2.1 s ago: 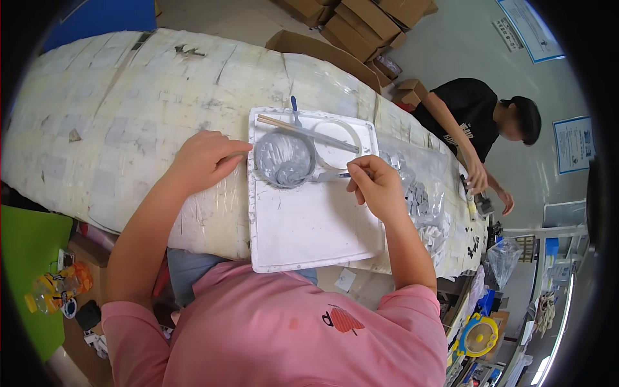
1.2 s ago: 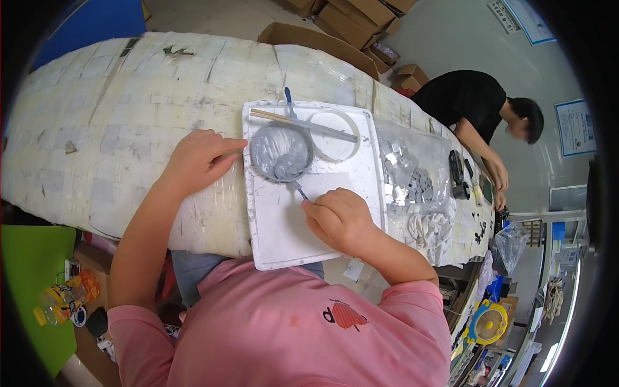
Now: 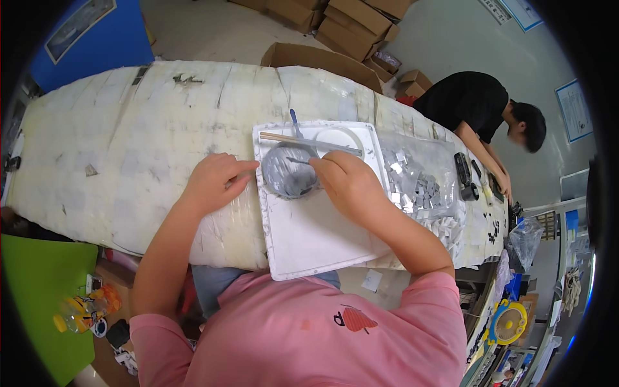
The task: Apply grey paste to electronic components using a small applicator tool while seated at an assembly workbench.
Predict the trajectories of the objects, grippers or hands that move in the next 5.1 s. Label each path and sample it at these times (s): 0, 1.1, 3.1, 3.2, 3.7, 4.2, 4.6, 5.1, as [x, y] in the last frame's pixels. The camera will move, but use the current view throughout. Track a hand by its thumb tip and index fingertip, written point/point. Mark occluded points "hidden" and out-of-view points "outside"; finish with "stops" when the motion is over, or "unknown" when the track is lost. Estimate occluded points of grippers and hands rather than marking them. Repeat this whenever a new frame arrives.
small blue-handled applicator: [302, 162] [283, 176] [287, 163] [297, 154] [290, 156] [291, 155] [287, 144] [281, 150]
right hand: [321, 175]/[316, 165] [290, 182]/[283, 174] [297, 162]/[296, 158] [300, 149]/[300, 146] [296, 148]/[297, 149] [296, 146]/[297, 145] [294, 135]/[295, 135] [288, 140]/[289, 139]

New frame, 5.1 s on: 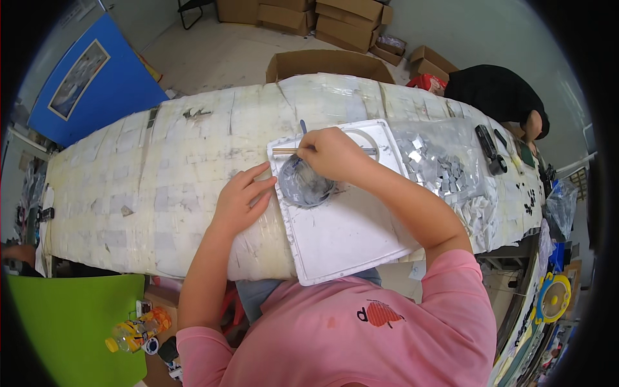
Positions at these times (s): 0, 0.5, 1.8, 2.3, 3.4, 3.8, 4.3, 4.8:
small blue-handled applicator: [297, 163] [301, 157] [297, 172] [305, 164] [302, 172] [298, 170] [299, 173] [307, 174]
right hand: [301, 152]/[303, 150] [304, 147]/[307, 146] [301, 168]/[300, 165] [309, 154]/[309, 154] [306, 164]/[306, 163] [304, 160]/[305, 159] [303, 166]/[301, 164] [310, 166]/[309, 164]

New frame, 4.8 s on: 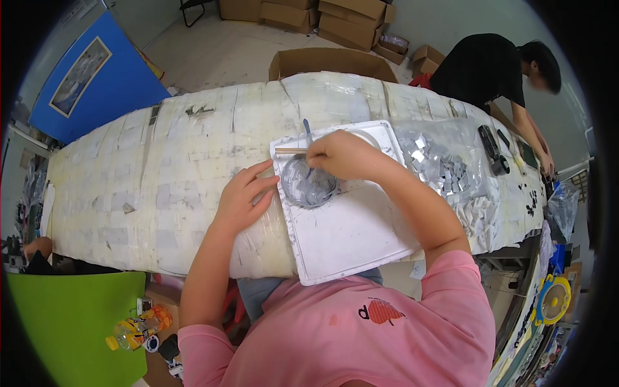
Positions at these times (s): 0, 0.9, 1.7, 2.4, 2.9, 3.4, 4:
small blue-handled applicator: [310, 172] [312, 159] [317, 155] [310, 166] [312, 166] [319, 152] [318, 169]
right hand: [313, 164]/[312, 162] [317, 150]/[317, 147] [323, 147]/[325, 147] [315, 159]/[315, 157] [316, 158]/[316, 157] [324, 146]/[325, 145] [330, 166]/[323, 162]

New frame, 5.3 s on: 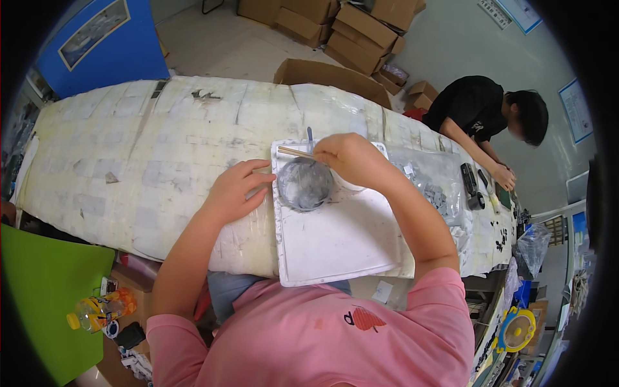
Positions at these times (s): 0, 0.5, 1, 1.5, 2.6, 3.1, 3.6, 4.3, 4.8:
right hand: [320, 161]/[317, 159] [317, 147]/[315, 145] [315, 156]/[314, 155] [311, 155]/[310, 153] [324, 157]/[322, 156] [322, 159]/[318, 158] [322, 153]/[319, 150] [327, 153]/[324, 152] [321, 153]/[319, 153]

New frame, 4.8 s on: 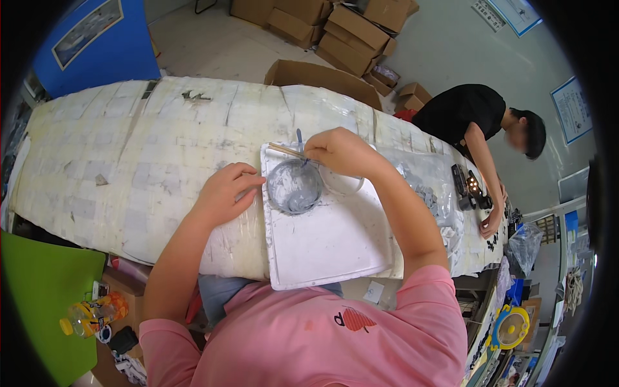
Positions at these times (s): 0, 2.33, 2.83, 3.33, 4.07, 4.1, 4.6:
small blue-handled applicator: [306, 163] [289, 162] [306, 165] [302, 158] [298, 160] [297, 156] [304, 163]
right hand: [311, 155]/[309, 154] [289, 153]/[287, 153] [312, 155]/[310, 155] [306, 148]/[304, 147] [300, 150]/[299, 149] stops

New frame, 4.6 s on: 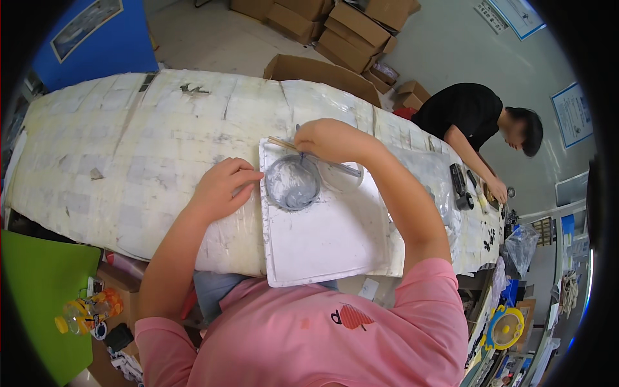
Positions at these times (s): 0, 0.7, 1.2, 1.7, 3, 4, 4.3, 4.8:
small blue-handled applicator: [302, 159] [307, 153] [314, 160] [316, 166] [317, 180] [317, 205] [317, 210] [313, 211]
left hand: [249, 186]/[260, 177] [247, 185]/[260, 176] [245, 187]/[258, 177] [245, 185]/[254, 176] [245, 186]/[255, 175] [241, 186]/[252, 176] [240, 184]/[251, 174] [223, 187]/[232, 166]
right hand: [301, 147]/[299, 148] [307, 148]/[305, 148] [318, 152]/[317, 151] [322, 158]/[320, 158] [325, 177]/[323, 176] [328, 217]/[327, 209] [328, 230]/[326, 215] [444, 190]/[459, 181]

